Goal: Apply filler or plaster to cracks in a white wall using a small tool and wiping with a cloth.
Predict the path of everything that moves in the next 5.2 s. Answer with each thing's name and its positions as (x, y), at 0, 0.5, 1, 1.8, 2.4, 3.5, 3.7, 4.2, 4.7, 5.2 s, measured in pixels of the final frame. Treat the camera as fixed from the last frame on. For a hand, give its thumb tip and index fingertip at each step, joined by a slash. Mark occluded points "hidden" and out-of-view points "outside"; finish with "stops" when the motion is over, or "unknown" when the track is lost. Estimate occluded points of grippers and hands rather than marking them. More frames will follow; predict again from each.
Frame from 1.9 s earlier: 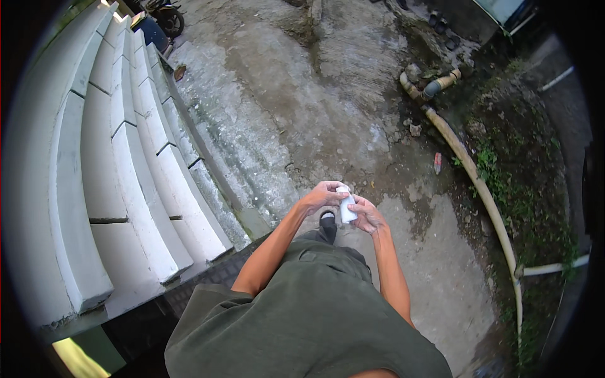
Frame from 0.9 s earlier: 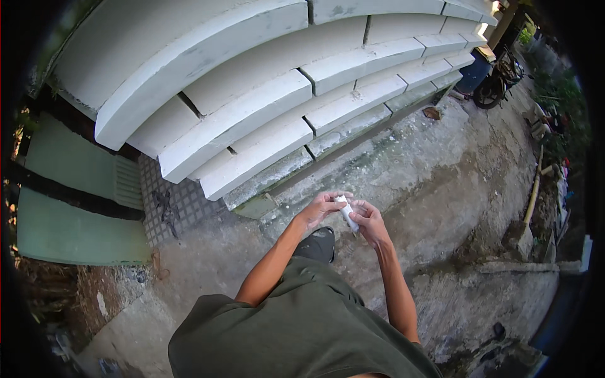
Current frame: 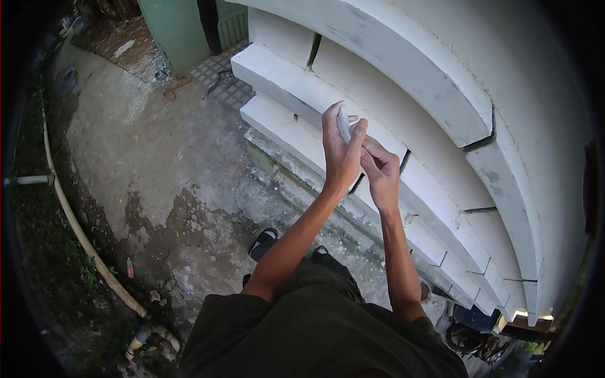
folded white-gray sandpaper: (344, 125) hidden hidden hidden hidden hidden (373, 125) (366, 117) (374, 122) (356, 107)
left hand: (360, 123)/(342, 106) (373, 68)/(345, 56) (339, 52)/(307, 48) (343, 66)/(316, 70) (353, 78)/(326, 79) (363, 114)/(326, 88) (403, 152)/(377, 122) (389, 137)/(366, 114) (399, 147)/(376, 123) (377, 124)/(353, 105)
right hand: (361, 153)/(358, 138) (402, 216)/(398, 200) (414, 212)/(409, 200) (426, 207)/(420, 197) (425, 223)/(417, 214) (402, 191)/(400, 166) (405, 191)/(403, 166) stops

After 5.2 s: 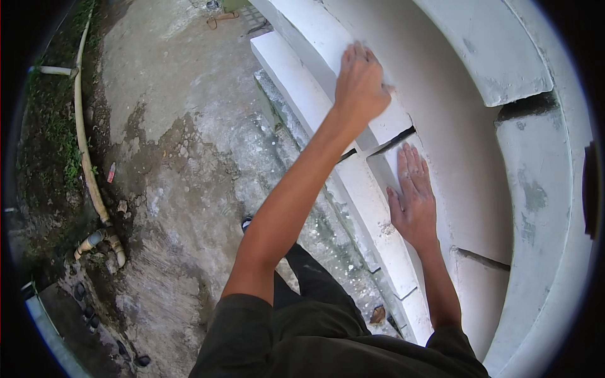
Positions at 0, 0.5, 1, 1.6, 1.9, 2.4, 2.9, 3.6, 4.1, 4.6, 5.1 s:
folded white-gray sandpaper: (367, 55) (365, 50) (359, 43) (351, 36) (337, 27) (375, 84) (349, 64) (376, 110) (325, 42) (333, 52) (324, 36)
left hand: (389, 85)/(365, 52) (392, 85)/(365, 51) (377, 65)/(354, 40) (360, 48)/(343, 21) (354, 37)/(327, 8) (390, 104)/(364, 62) (363, 73)/(335, 44) (384, 141)/(381, 97) (342, 60)/(315, 30) (345, 74)/(327, 37) (330, 57)/(323, 25)

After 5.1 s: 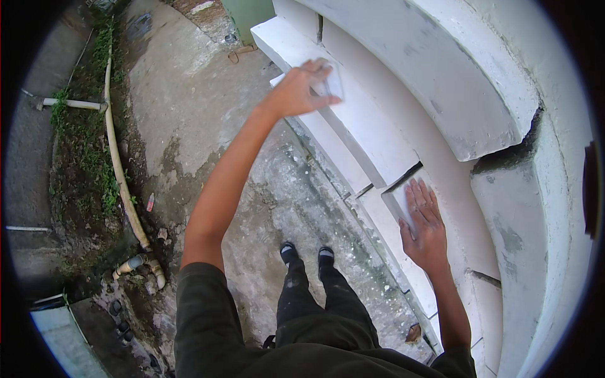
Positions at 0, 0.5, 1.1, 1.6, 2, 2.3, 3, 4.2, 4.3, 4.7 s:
folded white-gray sandpaper: (330, 81) (334, 86) (311, 72) (307, 71) (342, 102) (354, 111) (378, 124) (369, 11) (376, 9) (385, 18)
left hand: (338, 103)/(328, 68) (340, 109)/(333, 73) (317, 92)/(304, 62) (322, 85)/(301, 60) (355, 117)/(331, 87) (372, 135)/(350, 102) (390, 146)/(373, 113) (374, 25)/(365, 27) (383, 33)/(375, 23) (389, 36)/(385, 34)
right hand: (407, 221)/(409, 188) (407, 224)/(408, 191) (407, 223)/(407, 189) (406, 221)/(404, 187) (406, 220)/(406, 186) (406, 219)/(407, 189) (417, 208)/(411, 192) (429, 213)/(420, 195) stops

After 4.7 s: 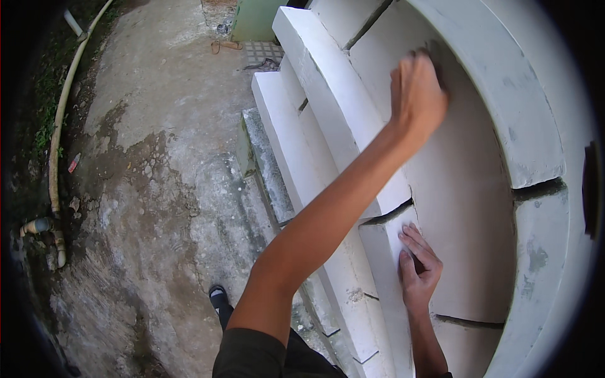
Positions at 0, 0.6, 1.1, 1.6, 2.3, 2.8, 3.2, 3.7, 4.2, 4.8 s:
folded white-gray sandpaper: (434, 57) (430, 54) (389, 9) (397, 18) (433, 75) (409, 35) (430, 80) (453, 168) (403, 118) (420, 115)
left hand: (430, 72)/(425, 70) (431, 66)/(427, 76) (389, 20)/(389, 14) (389, 25)/(392, 26) (423, 85)/(422, 81) (407, 61)/(409, 57) (419, 95)/(424, 89) (446, 177)/(434, 175) (406, 132)/(392, 124) (421, 132)/(406, 126)
right hand: (406, 257)/(401, 235) (409, 259)/(405, 238) (403, 257)/(399, 237) (404, 258)/(400, 238) (407, 256)/(404, 238) (401, 258)/(396, 238) (396, 256)/(392, 237) (400, 255)/(394, 244) stops

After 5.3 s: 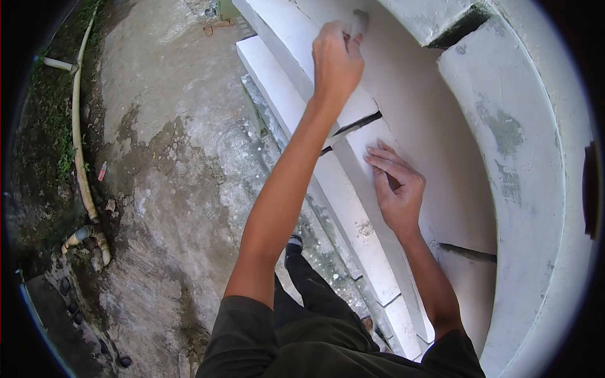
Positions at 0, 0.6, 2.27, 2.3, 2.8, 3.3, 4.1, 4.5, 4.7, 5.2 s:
folded white-gray sandpaper: (356, 26) (415, 98) (480, 184) (506, 215) (487, 199) (454, 185) (405, 168) (398, 150) (393, 124) (390, 129)
left hand: (353, 37)/(348, 34) (404, 111)/(399, 104) (474, 184)/(481, 181) (484, 206)/(492, 205) (469, 208)/(480, 206) (461, 185)/(471, 179) (400, 187)/(400, 181) (363, 138)/(347, 98) unknown
right hand: (380, 173)/(368, 160) (386, 171)/(376, 159) (389, 222)/(399, 188) (394, 223)/(405, 186) (381, 221)/(391, 184) (378, 214)/(383, 181) (408, 193)/(408, 166) (410, 178)/(407, 156) (398, 148)/(397, 131) (397, 159)/(396, 140)

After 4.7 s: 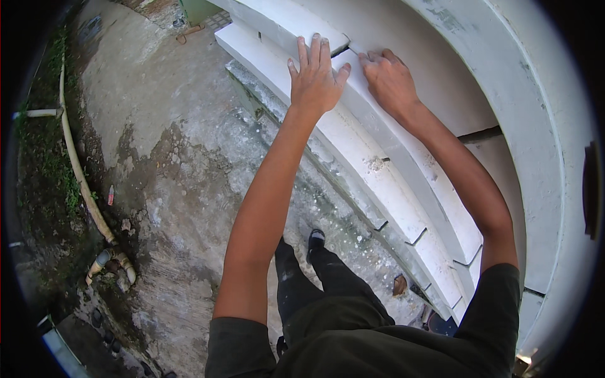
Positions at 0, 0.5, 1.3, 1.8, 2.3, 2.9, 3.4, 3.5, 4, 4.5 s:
folded white-gray sandpaper: (361, 53) (360, 58) (368, 63) (363, 61) (374, 69) (374, 76) (361, 149) (370, 158) (385, 42) (441, 65)
right hand: (372, 71)/(366, 58) (375, 82)/(369, 66) (387, 93)/(375, 73) (382, 88)/(376, 74) (389, 95)/(383, 79) (386, 98)/(380, 80) (363, 175)/(371, 148) (374, 184)/(383, 155) (438, 226)/(446, 208) (455, 220)/(457, 203)

